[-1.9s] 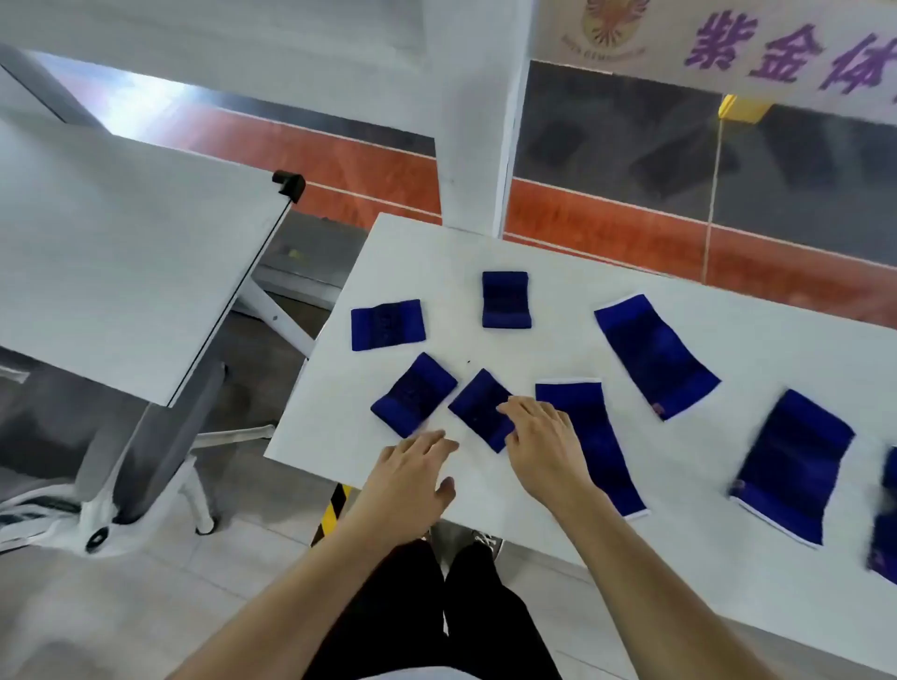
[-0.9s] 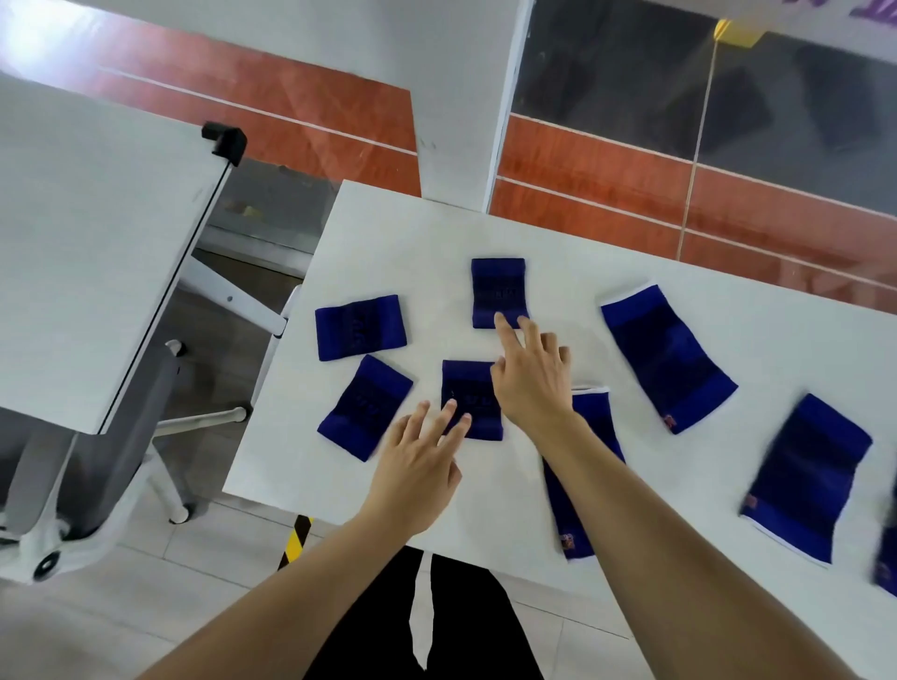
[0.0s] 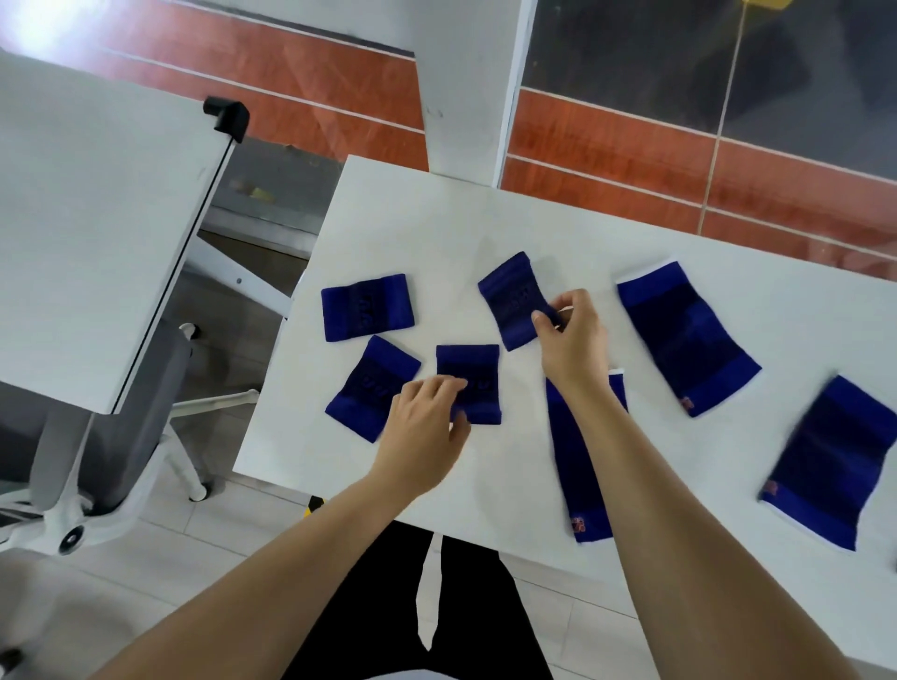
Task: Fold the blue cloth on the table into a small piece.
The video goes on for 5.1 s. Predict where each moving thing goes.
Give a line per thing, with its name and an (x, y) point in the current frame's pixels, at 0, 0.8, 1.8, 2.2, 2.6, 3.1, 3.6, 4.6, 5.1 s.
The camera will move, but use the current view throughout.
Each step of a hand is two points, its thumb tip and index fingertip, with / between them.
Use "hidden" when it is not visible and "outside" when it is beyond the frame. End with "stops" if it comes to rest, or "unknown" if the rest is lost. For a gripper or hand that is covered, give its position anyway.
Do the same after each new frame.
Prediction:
small blue wristband: (472, 379) hidden (464, 391) (464, 393) (463, 396) (468, 395) (469, 388) (516, 320) (516, 320)
small blue wristband: (517, 300) (468, 383) (466, 385) (466, 387) (463, 393) (468, 395) (470, 388) (516, 320) (516, 320)
small blue wristband: (371, 387) (371, 387) (371, 387) (371, 387) (371, 387) (371, 387) (371, 387) (371, 387) (462, 412)
small blue wristband: (367, 307) (367, 307) (367, 307) (367, 307) (367, 307) (367, 307) (367, 307) (364, 307) (389, 374)
left hand: (458, 407)/(461, 378) (442, 353)/(440, 348) (432, 428)/(449, 412) (439, 432)/(449, 412) (440, 426)/(447, 407) (450, 386)/(449, 372) (448, 381)/(450, 369) (351, 368)/(354, 335) (398, 437)/(405, 400)
right hand: (542, 313)/(554, 312) (488, 404)/(491, 409) (488, 402)/(497, 408) (492, 405)/(498, 402) (506, 426)/(492, 400) (487, 397)/(494, 380) (486, 391)/(496, 375) (430, 415)/(414, 374) (481, 430)/(491, 411)

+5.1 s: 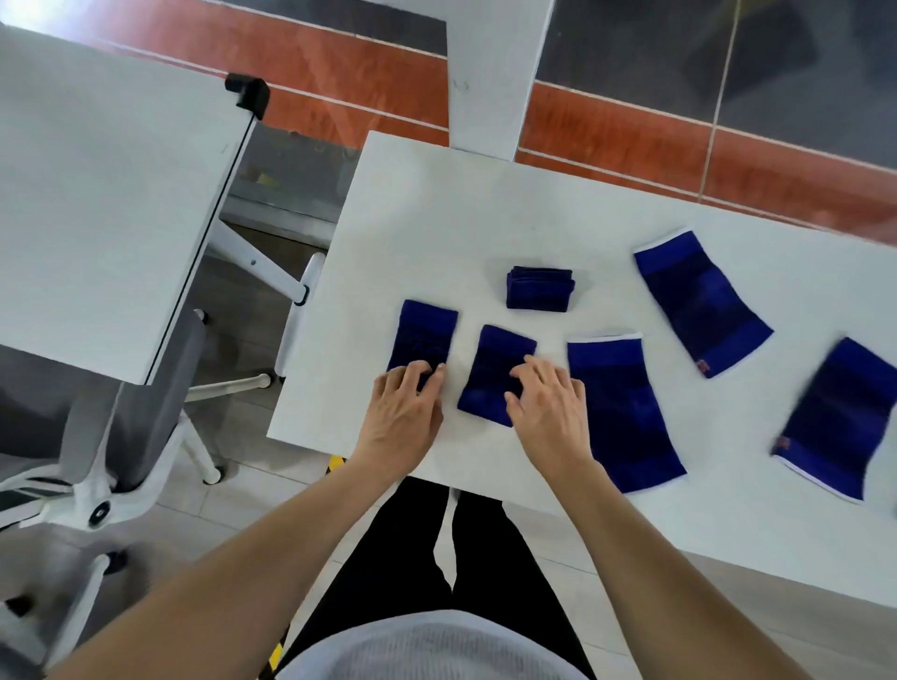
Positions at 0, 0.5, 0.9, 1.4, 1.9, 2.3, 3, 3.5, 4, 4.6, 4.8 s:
small blue wristband: (495, 374) (510, 375) (467, 367) (436, 367) (433, 367) (432, 372) (442, 365) (449, 358) (442, 359) stops
small blue wristband: (422, 341) (438, 357) (434, 381) (434, 381) (431, 371) (430, 375) (441, 368) (448, 358) (442, 359) stops
left hand: (429, 402)/(435, 367) (459, 377)/(466, 349) (432, 340)/(435, 324) (415, 337)/(419, 329) (403, 360)/(407, 340) (403, 432)/(424, 389) (419, 376)/(417, 365) (418, 365)/(431, 336) (416, 366)/(435, 331) (532, 367)/(545, 340) (583, 396)/(578, 368)
right hand: (510, 395)/(518, 377) (530, 397)/(535, 393) (496, 382)/(500, 374) (465, 387)/(474, 381) (471, 381)/(476, 389) (469, 382)/(470, 386) (464, 375)/(462, 374) (465, 363)/(479, 344) (470, 391)/(457, 341) (571, 478)/(613, 457) (611, 492)/(633, 477)

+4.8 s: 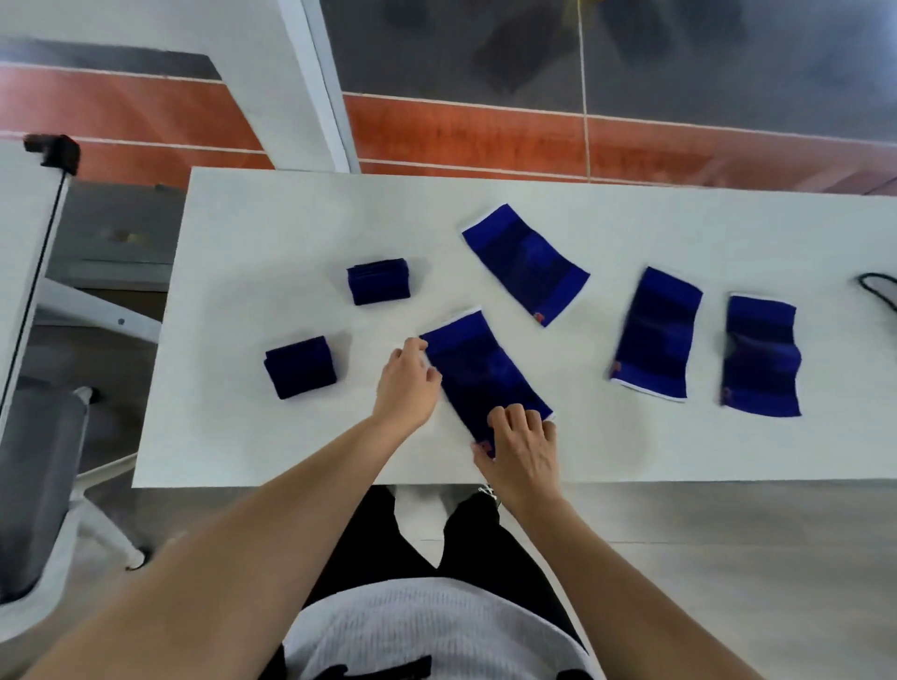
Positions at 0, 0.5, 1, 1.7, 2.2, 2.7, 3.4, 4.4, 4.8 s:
blue sleeve with white trim: (481, 376) (502, 368) (519, 371) (511, 381) (513, 375) (505, 426) hidden (514, 386) (504, 388)
blue sleeve with white trim: (656, 334) (656, 334) (656, 334) (628, 333) (635, 322) (536, 375) (499, 381) (506, 378) (495, 378)
left hand: (431, 368)/(425, 345) (485, 338)/(477, 343) (520, 405)/(519, 373) (486, 395)/(483, 376) (539, 405)/(539, 401) (488, 350)/(488, 348) (463, 355)/(454, 359) (501, 447)/(506, 415) (491, 414)/(487, 410)
right hand: (482, 449)/(498, 430) (535, 418)/(529, 413) (604, 398)/(607, 375) (635, 407)/(629, 391) (665, 377)/(661, 365) (609, 400)/(606, 404) (562, 416)/(564, 424) (584, 423)/(579, 406) (544, 406)/(541, 403)

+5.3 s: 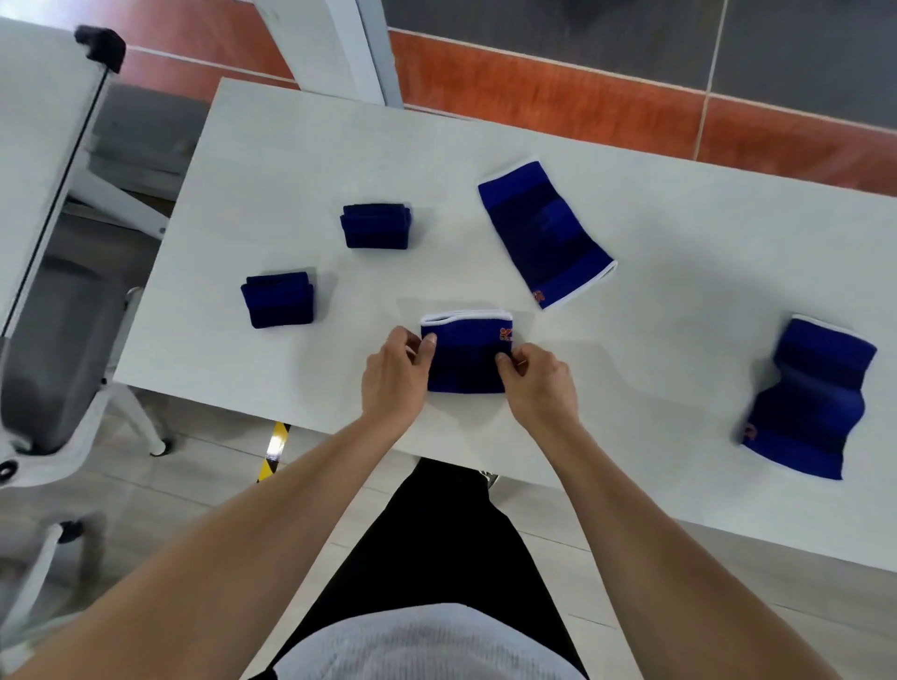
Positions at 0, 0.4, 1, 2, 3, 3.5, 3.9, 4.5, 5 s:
blue sleeve with white trim: (467, 355) (469, 353) (435, 327) (413, 323) stops
blue sleeve with white trim: (467, 355) (469, 353) (435, 327) (413, 323) stops
blue sleeve with white trim: (545, 234) (545, 234) (543, 230) (627, 289) (675, 352) (634, 406) (638, 389) (643, 366) (647, 349)
blue sleeve with white trim: (810, 397) (810, 397) (810, 397) (810, 397) (829, 364) (684, 363) (636, 343) (626, 344) (627, 342)
left hand: (427, 334)/(415, 353) (456, 382)/(462, 337) (417, 352)/(423, 311) (639, 256)/(631, 254) (677, 406)/(671, 392) (678, 320)/(671, 303) (636, 297)/(646, 280) (623, 291)/(617, 287) (627, 390)/(635, 363)
right hand: (504, 353)/(509, 371) (502, 363)/(509, 352) (538, 313)/(555, 283) (634, 374)/(626, 368) (812, 426)/(816, 423) (791, 439)/(790, 444) (706, 415)/(702, 421) (694, 411)/(693, 417) (696, 408)/(696, 415)

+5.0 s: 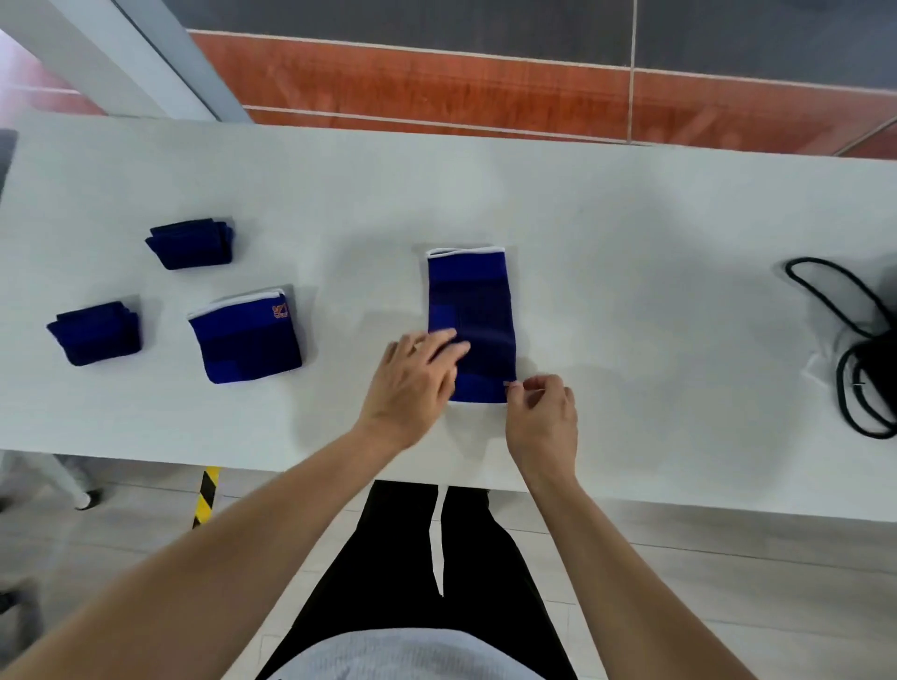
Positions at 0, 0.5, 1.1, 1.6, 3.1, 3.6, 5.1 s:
blue sleeve with white trim: (247, 336) (247, 336) (247, 336) (247, 336) (270, 353) (363, 356) (440, 352)
blue sleeve with white trim: (247, 336) (247, 336) (247, 336) (247, 336) (270, 353) (363, 356) (440, 352)
blue sleeve with white trim: (471, 328) (465, 343) (450, 363) (454, 356) (489, 349) (489, 349) hidden
blue sleeve with white trim: (471, 324) (464, 335) (451, 359) (455, 356) (489, 349) (489, 349) hidden
left hand: (448, 372)/(457, 344) (424, 413)/(449, 369) (409, 357)/(413, 356) (431, 386)/(426, 350) (219, 371)/(215, 343) (317, 358)/(306, 322) (342, 344)/(336, 325)
right hand: (518, 380)/(524, 386) (513, 378)/(507, 372) (494, 360)/(490, 368) (486, 356)/(494, 351) (279, 346)/(297, 331) (396, 345)/(405, 337) (410, 311)/(406, 285)

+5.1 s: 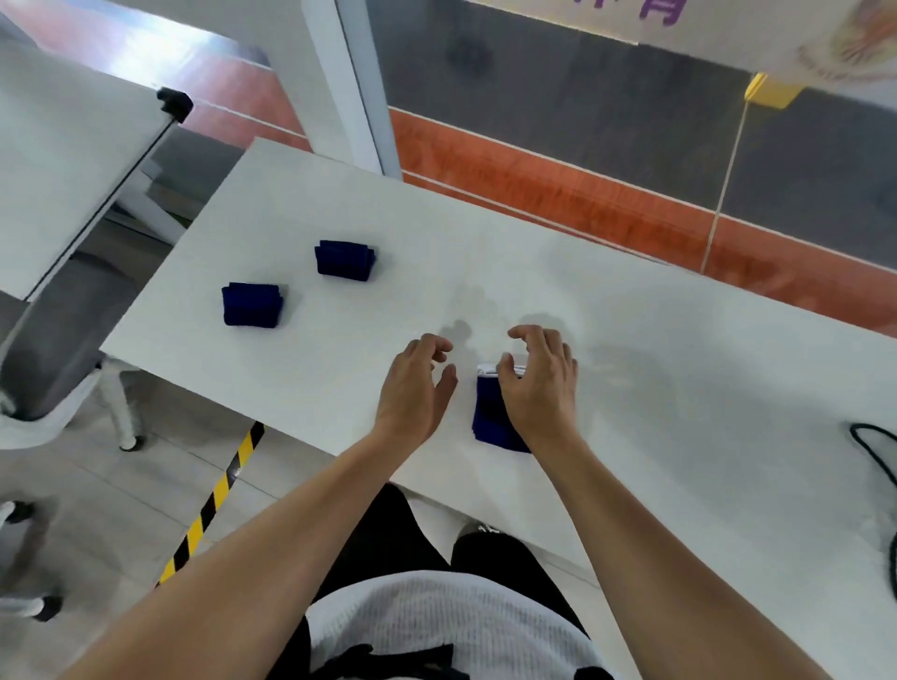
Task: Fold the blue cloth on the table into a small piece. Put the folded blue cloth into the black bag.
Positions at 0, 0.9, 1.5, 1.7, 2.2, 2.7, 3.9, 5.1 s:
small blue wristband: (345, 261) (335, 258) (355, 280) (370, 281) (520, 343) (818, 575) outside outside
small blue wristband: (345, 261) (335, 258) (355, 280) (370, 281) (520, 343) (818, 575) outside outside
small blue wristband: (252, 304) (255, 303) (281, 331) (288, 318) (416, 328) (701, 552) outside outside
small blue wristband: (252, 304) (255, 303) (281, 331) (288, 318) (416, 328) (701, 552) outside outside
left hand: (450, 367)/(449, 352) (246, 310)/(263, 279) (279, 327)/(278, 307) (289, 314)/(296, 294) (417, 330)/(428, 298) (707, 560)/(730, 530) outside outside
right hand: (510, 358)/(512, 338) (332, 254)/(338, 234) (350, 287)/(361, 262) (362, 285)/(374, 265) (513, 365)/(526, 332) (839, 638)/(876, 610) outside outside

